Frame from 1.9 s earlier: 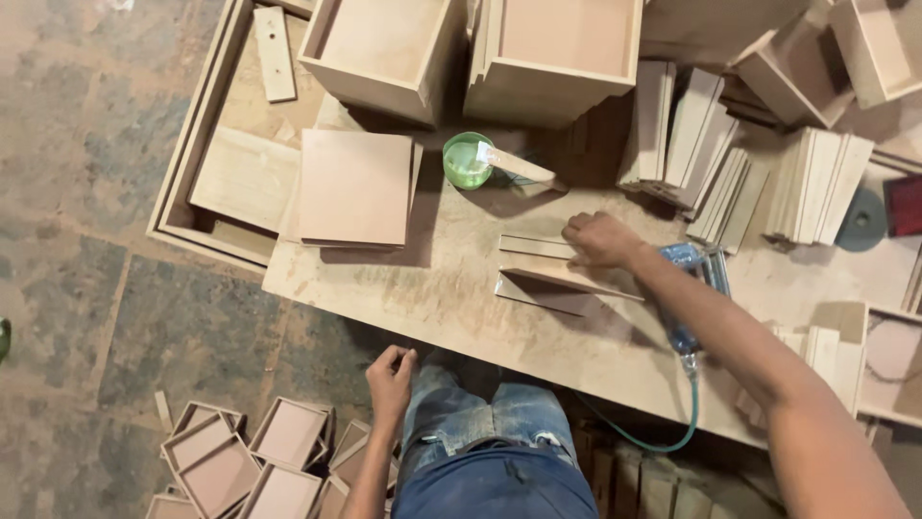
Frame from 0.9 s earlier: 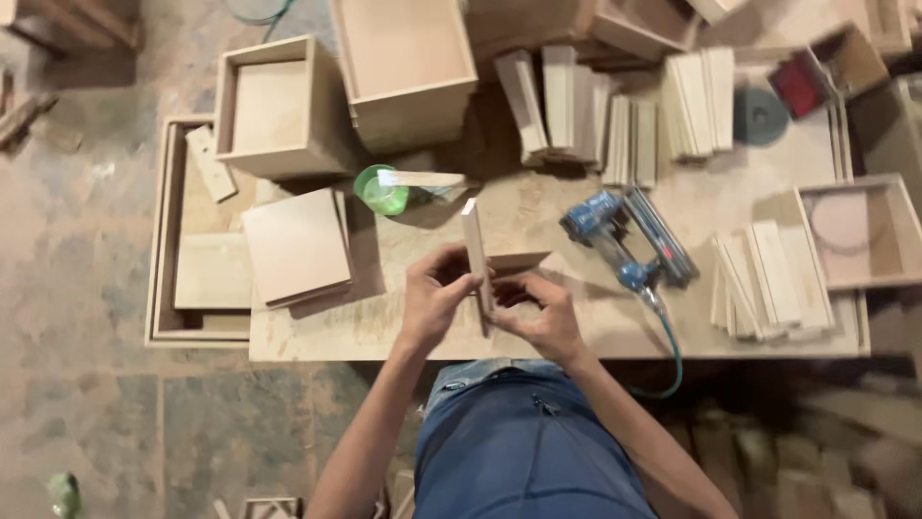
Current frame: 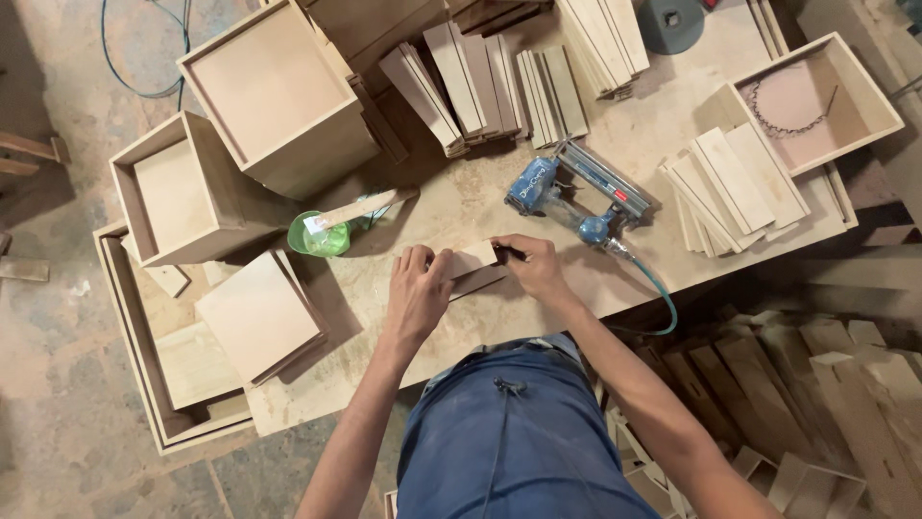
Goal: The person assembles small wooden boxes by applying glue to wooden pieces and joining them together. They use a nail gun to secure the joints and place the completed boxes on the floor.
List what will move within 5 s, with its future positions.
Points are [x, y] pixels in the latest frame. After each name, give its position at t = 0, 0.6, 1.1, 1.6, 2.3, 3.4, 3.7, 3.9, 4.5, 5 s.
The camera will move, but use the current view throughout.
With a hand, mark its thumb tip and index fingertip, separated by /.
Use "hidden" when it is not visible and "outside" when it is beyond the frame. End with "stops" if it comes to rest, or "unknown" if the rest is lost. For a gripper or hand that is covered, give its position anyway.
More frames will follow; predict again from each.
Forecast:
short grooved wooden strip: [461, 261] [468, 260] [471, 257] [480, 247] [481, 244] [438, 264] [415, 288] [406, 295] [378, 305] [375, 300]
left hand: [449, 284]/[450, 252] [455, 289]/[456, 256] [455, 286]/[455, 254] [451, 284]/[454, 253] [454, 286]/[454, 252] [464, 283]/[454, 256] [458, 272]/[450, 252] [407, 275]/[383, 267] [399, 283]/[393, 285] [395, 281]/[392, 279]
right hand: [501, 253]/[494, 240] [502, 253]/[491, 241] [500, 251]/[488, 240] [501, 252]/[492, 240] [501, 250]/[493, 238] [507, 246]/[494, 241] [491, 238]/[482, 238] stops

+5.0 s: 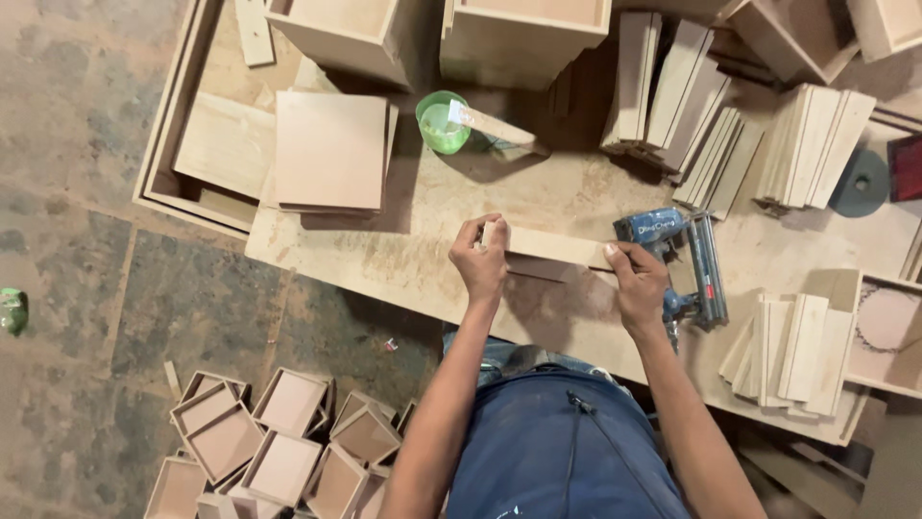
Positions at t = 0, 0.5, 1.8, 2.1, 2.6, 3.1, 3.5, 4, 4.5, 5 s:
long grooved wooden strip: hidden hidden [697, 105] [731, 198] [568, 155] [391, 216] [429, 282] [426, 249] [488, 292] [475, 328]
long grooved wooden strip: hidden hidden hidden hidden [858, 142] [858, 142] [855, 147] [788, 181] [513, 254] [430, 289]
left hand: [500, 222]/[496, 218] [482, 227]/[484, 215] [549, 247]/[551, 245] [692, 243]/[735, 192] [568, 188]/[583, 146] [407, 243]/[399, 221] [421, 276]/[421, 251] [439, 275]/[435, 251] [508, 330]/[473, 282] [422, 332]/[444, 278]
right hand: [611, 251]/[606, 249] [673, 241]/[653, 243] [710, 146]/[703, 145] [796, 227]/[807, 226] [818, 174]/[867, 159] [792, 180]/[831, 173] [786, 186]/[823, 184] [822, 258]/[804, 255] [565, 319]/[541, 291] [493, 332]/[469, 302]

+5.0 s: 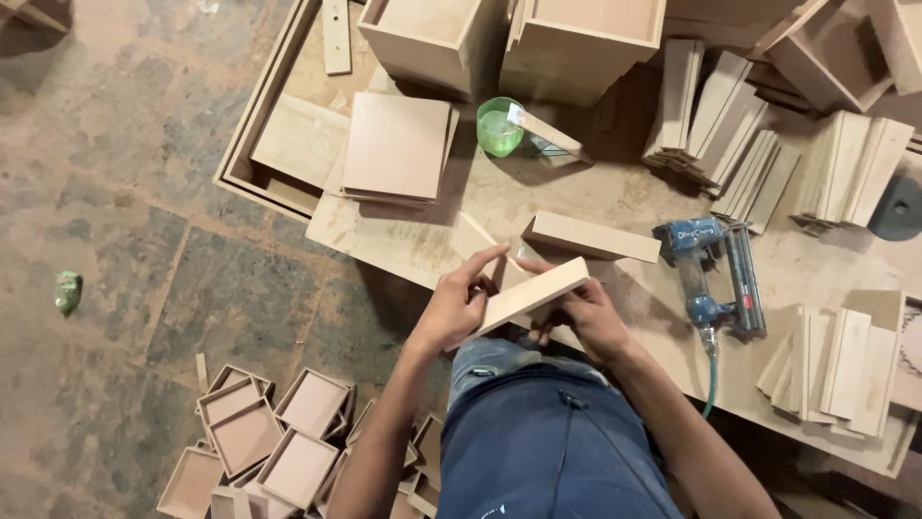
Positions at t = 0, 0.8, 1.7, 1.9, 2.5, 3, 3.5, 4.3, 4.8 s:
long grooved wooden strip: [527, 296] [586, 321] [687, 316] [683, 321] [676, 291] [679, 283] [672, 276] [660, 266] [657, 265]
long grooved wooden strip: [490, 254] [483, 297] [497, 232] [495, 234] [503, 234] [508, 234] [500, 234] stops
left hand: [476, 297]/[502, 247] [496, 319]/[501, 284] [503, 254]/[512, 222] [505, 255]/[511, 225] [509, 255]/[517, 228] [510, 255]/[522, 227] [509, 256]/[514, 233] stops
right hand: [547, 296]/[525, 268] [607, 327]/[603, 320] [659, 323]/[685, 300] [651, 328]/[676, 303] [643, 297]/[665, 273] [634, 288]/[656, 264] [627, 285]/[647, 258] [626, 283]/[632, 250] [627, 284]/[631, 249]

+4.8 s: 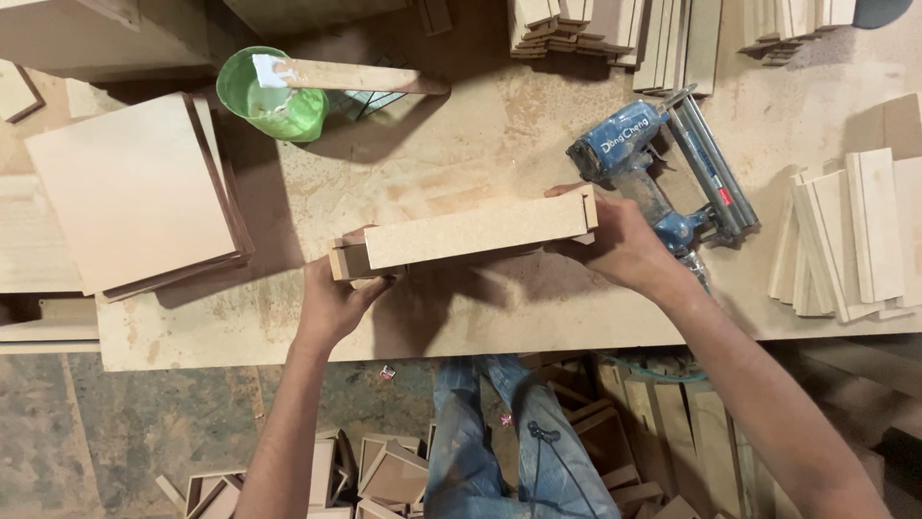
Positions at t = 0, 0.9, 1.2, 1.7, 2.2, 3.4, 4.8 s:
long grooved wooden strip: [349, 262] [349, 263] [349, 263] [358, 261] [364, 264] [365, 270] [369, 263]
left hand: [391, 279]/[379, 243] [386, 282]/[380, 244] [388, 282]/[386, 236] [398, 276]/[392, 234] [403, 278]/[402, 245] [399, 285]/[395, 232] [401, 281]/[394, 230]
right hand: [558, 254]/[543, 201] [557, 256]/[542, 202] [560, 266]/[549, 200] [569, 268]/[549, 197] [572, 258]/[548, 239] [564, 257]/[541, 183] [559, 250]/[532, 183]

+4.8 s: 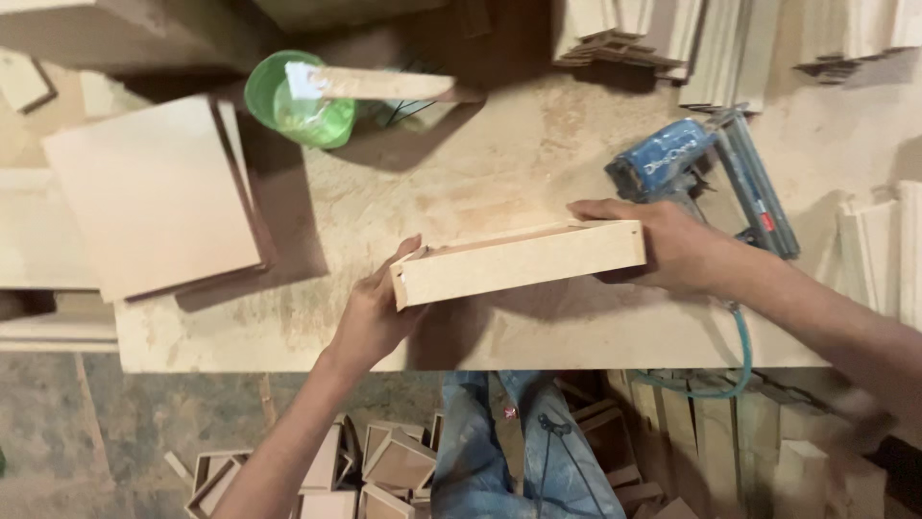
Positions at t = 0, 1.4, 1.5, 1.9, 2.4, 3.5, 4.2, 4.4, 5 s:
short grooved wooden strip: [519, 262] [543, 273] [549, 278] [560, 296] [568, 297] [527, 270] [542, 283] [537, 271] [450, 281]
square MDF panel: [504, 239] [515, 243] [518, 244] [534, 251] [538, 252] [523, 238] [516, 249] [509, 241] [524, 239]
long grooved wooden strip: [634, 241] [622, 234] [625, 232] [624, 234] [620, 229] hidden [626, 234] [628, 227] [555, 267]
long grooved wooden strip: [399, 283] [415, 286] [418, 290] [421, 309] [427, 315] hidden [414, 291] [412, 283] hidden
left hand: [429, 298]/[425, 248] [399, 243]/[478, 227] [398, 243]/[477, 228] [401, 241]/[482, 226] [402, 247]/[484, 231] [432, 262]/[491, 230] [402, 246]/[479, 234] [391, 244]/[476, 219] [503, 353]/[419, 109]
right hand: [598, 278]/[572, 205] [610, 167]/[532, 199] [605, 169]/[528, 201] [614, 170]/[536, 207] [612, 172]/[541, 215] [576, 246]/[546, 222] [596, 185]/[519, 218] [636, 167]/[541, 188] [664, 258]/[671, 100]

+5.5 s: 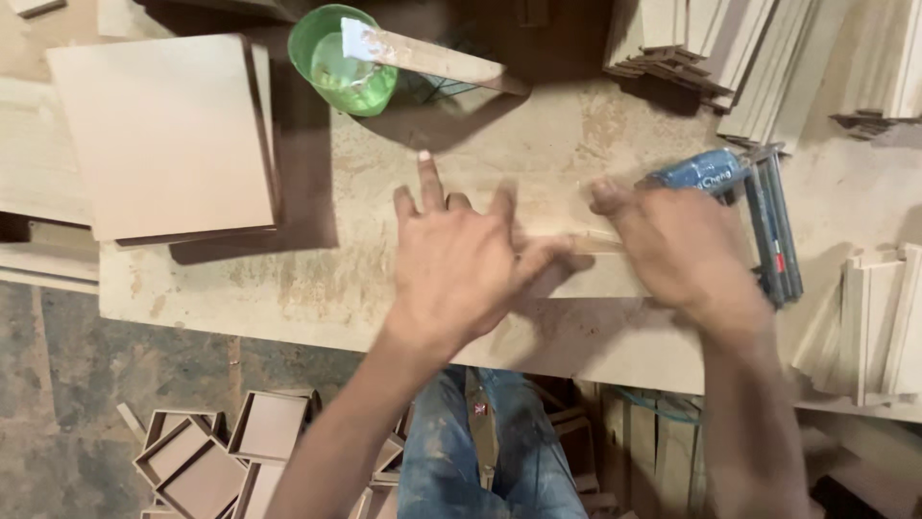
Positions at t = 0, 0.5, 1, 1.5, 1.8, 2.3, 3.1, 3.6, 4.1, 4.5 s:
short grooved wooden strip: [565, 274] [580, 273] [561, 274] [556, 271] [555, 270] [556, 268] [560, 265] [560, 258] [453, 196] [447, 176]
square MDF panel: [576, 244] [560, 244] [540, 245] [554, 243] [558, 243] [556, 241] hidden hidden [480, 271] [468, 260]
short grooved wooden strip: hidden hidden hidden hidden hidden hidden hidden hidden [525, 333] [482, 351]
long grooved wooden strip: [691, 277] [693, 272] [694, 268] [698, 265] [692, 254] [687, 265] [689, 265] [683, 263] [553, 283] [511, 259]
long grooved wooden strip: hidden hidden [442, 280] [436, 269] [436, 267] [434, 264] [438, 267] [438, 260] [420, 252] [433, 266]
left hand: [591, 237]/[516, 136] [573, 238]/[508, 166] [472, 233]/[496, 197] [471, 274]/[490, 225] [465, 274]/[485, 229] [464, 266]/[484, 228] [440, 281]/[500, 229] [418, 273]/[431, 211] [439, 272]/[442, 269] [460, 275]/[443, 281]
right hand: [610, 204]/[648, 261] [650, 180]/[620, 204] [827, 218]/[672, 188] [749, 288]/[676, 206] [750, 275]/[656, 200] [716, 295]/[641, 210] [734, 301]/[623, 211] [610, 244]/[610, 194] [589, 317]/[589, 266] [514, 300]/[518, 267]

